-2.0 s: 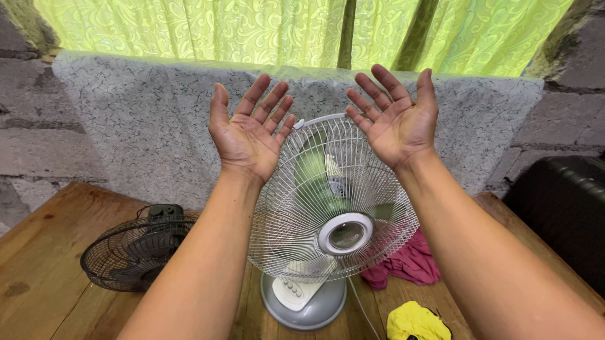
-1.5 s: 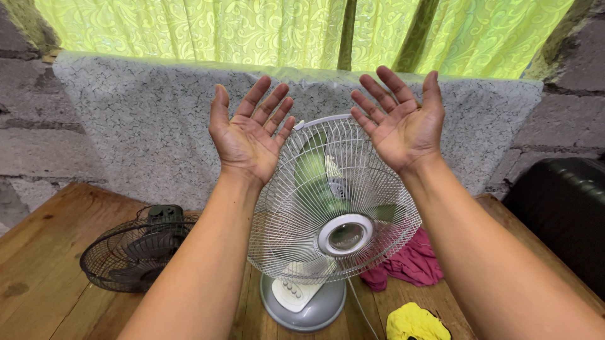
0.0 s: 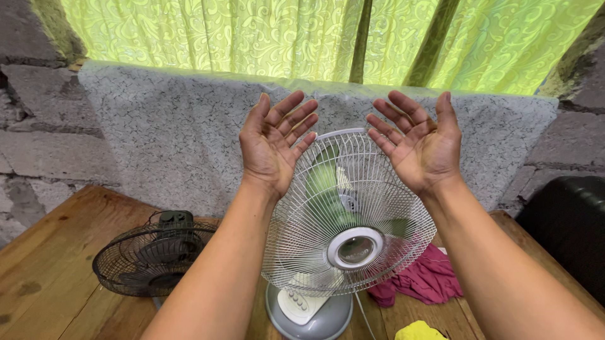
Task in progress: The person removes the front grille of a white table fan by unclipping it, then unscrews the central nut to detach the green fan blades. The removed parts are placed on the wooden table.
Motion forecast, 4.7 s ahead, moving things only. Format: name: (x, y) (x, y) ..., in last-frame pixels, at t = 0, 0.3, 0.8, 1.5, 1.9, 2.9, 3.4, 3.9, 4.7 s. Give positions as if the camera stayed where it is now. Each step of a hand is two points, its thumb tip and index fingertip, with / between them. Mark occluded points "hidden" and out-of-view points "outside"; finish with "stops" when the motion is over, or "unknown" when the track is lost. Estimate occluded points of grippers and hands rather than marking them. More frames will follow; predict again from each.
white wire front grille: (348, 221) (348, 221) (348, 221) (347, 219) (349, 215) (348, 207) (349, 209) (351, 212) (345, 210)
white table fan: (333, 230) (333, 230) (333, 230) (333, 230) (339, 226) (338, 218) stops
left hand: (263, 97)/(302, 95) (263, 96)/(302, 94) (266, 99)/(305, 98) (330, 200)/(312, 130) (321, 201)/(309, 133) (330, 142)/(314, 118) (324, 126)/(315, 130) (330, 139)/(324, 138) (329, 154)/(320, 142)
right hand: (450, 93)/(391, 96) (449, 94)/(389, 96) (447, 99)/(389, 101) (361, 211)/(371, 127) (367, 207)/(375, 124) (357, 169)/(373, 121) (396, 132)/(399, 135) (382, 135)/(398, 140) (381, 138)/(398, 144)

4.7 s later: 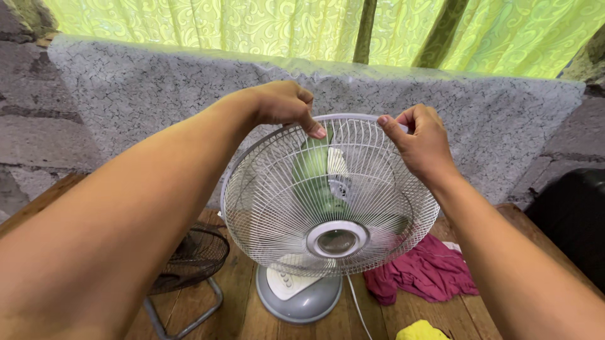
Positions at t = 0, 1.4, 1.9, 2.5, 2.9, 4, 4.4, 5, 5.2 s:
white wire front grille: (335, 205) (335, 198) (336, 201) (334, 194) (339, 193) (342, 188) (337, 191) stops
white table fan: (325, 215) (326, 207) (327, 210) (328, 205) (330, 202) (332, 196) (329, 201) stops
left hand: (319, 138)/(309, 124) (329, 145)/(274, 114) (337, 150)/(281, 113) (325, 107)/(298, 114) (342, 117)/(301, 125) (310, 116)/(292, 113) (305, 119)/(288, 110) (259, 133)/(254, 133) (243, 135)/(239, 141)
right hand: (381, 121)/(401, 128) (285, 115)/(315, 117) (302, 101)/(312, 112) (339, 73)/(353, 93) (376, 94)/(392, 115) (400, 85)/(412, 107) (417, 110)/(420, 123) (454, 158)/(440, 162) (454, 154)/(442, 155)

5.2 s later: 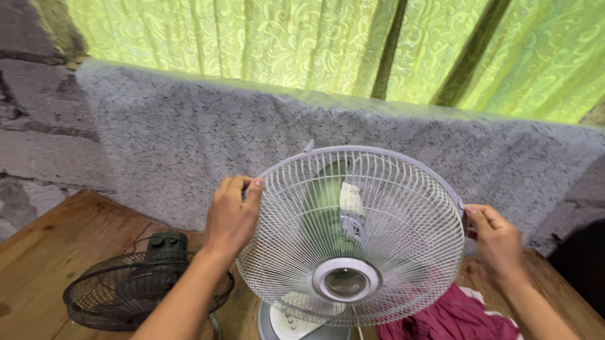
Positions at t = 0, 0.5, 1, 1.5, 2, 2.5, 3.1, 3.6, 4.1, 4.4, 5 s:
left hand: (259, 180)/(254, 185) (440, 205)/(426, 169) (439, 232)/(439, 172) (436, 236)/(440, 182) (434, 238)/(439, 185) (436, 232)/(436, 181) (418, 183)/(414, 142) (250, 175)/(243, 177) (226, 215)/(228, 231) (225, 229)/(227, 241) (229, 231)/(228, 251)
right hand: (473, 208)/(460, 208) (471, 182)/(460, 202) (464, 172)/(452, 197) (458, 175)/(436, 196) (454, 192)/(447, 195) (556, 198)/(563, 219) (428, 163)/(432, 156) (362, 163)/(370, 148) (360, 168)/(370, 149) stops

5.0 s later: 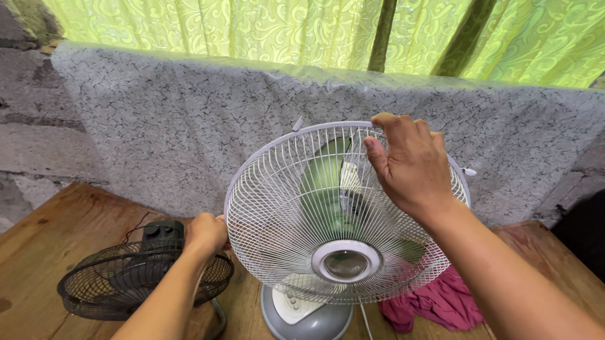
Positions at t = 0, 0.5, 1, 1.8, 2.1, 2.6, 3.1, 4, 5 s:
white wire front grille: (346, 223) (348, 223) (346, 225) (349, 226) (350, 228) (356, 227) (354, 230) (381, 231) (569, 238)
left hand: (227, 215)/(227, 236) (226, 214)/(225, 230) (217, 216)/(221, 227) (371, 156)/(352, 123) (373, 160)/(353, 127) (376, 158)/(350, 130) (379, 161)/(345, 135) (373, 127)/(327, 120) (351, 143)/(356, 174)
right hand: (365, 143)/(376, 122) (363, 142)/(376, 121) (534, 171)/(530, 171) (439, 267)/(429, 267) (426, 273)/(409, 282) (435, 268)/(418, 261) (452, 276)/(433, 278) (480, 251)/(463, 262) outside

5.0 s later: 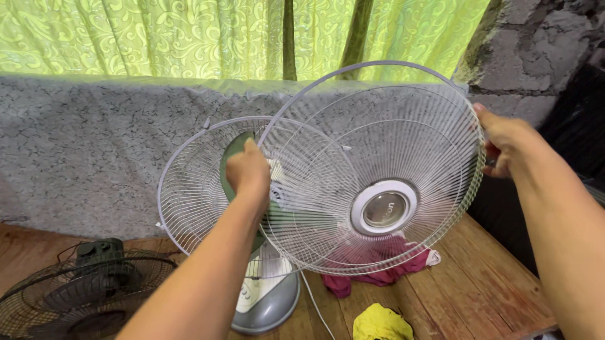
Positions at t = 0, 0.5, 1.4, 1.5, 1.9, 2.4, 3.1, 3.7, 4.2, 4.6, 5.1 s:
white wire front grille: (372, 175) (394, 173) (467, 267) (470, 274) (460, 278) (412, 245) (382, 250) (370, 265) stops
left hand: (250, 139)/(261, 164) (271, 192)/(292, 191) (391, 270)/(365, 241) (390, 268)/(367, 236) (389, 276)/(367, 246) (406, 243)/(385, 221) (397, 221)/(390, 203) (392, 213)/(386, 191) (316, 178)/(321, 161) (255, 178)/(256, 152) (218, 144)/(211, 128)
right hand: (476, 105)/(476, 130) (483, 83)/(483, 103) (553, 256)/(543, 251) (557, 293)/(547, 286) outside/(558, 333) (463, 290)/(470, 275) (413, 286)/(423, 277) (415, 209)/(417, 206) (375, 155)/(377, 151) (322, 159)/(323, 153) (302, 150)/(300, 142)

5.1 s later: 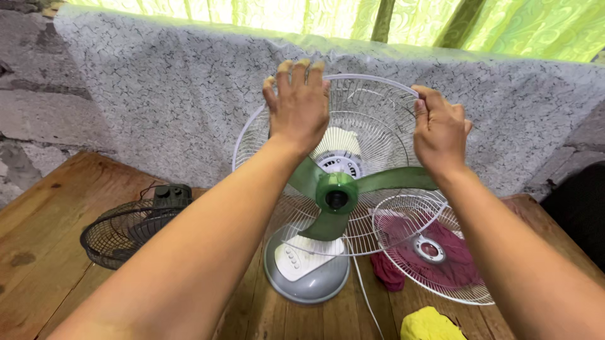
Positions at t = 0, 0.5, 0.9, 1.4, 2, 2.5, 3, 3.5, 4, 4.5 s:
white table fan: (334, 191) (334, 183) (336, 178) (342, 179) (340, 180) (339, 185) stops
green three-blade propeller: (337, 193) (337, 193) (337, 193) (337, 193) (342, 182) (349, 184) stops
black central nut: (337, 199) (337, 199) (337, 199) (337, 199) (343, 187) (353, 193) (352, 196) (356, 194) (353, 197) (351, 197)
left hand: (326, 82)/(321, 61) (303, 77)/(312, 69) (318, 57)/(321, 59) (324, 62)/(328, 61) (323, 75)/(330, 63) (332, 79)/(338, 65) (328, 83)/(335, 71) (361, 168)/(359, 149) (326, 142)/(328, 137) (328, 138)/(328, 138)
right hand: (417, 103)/(414, 93) (413, 83)/(406, 88) (416, 74)/(406, 82) (369, 137)/(382, 128) (334, 176)/(345, 162) (335, 192)/(360, 195) (342, 194)/(355, 209) (346, 192)/(356, 204) (345, 192)/(357, 205) (341, 198)/(360, 197)

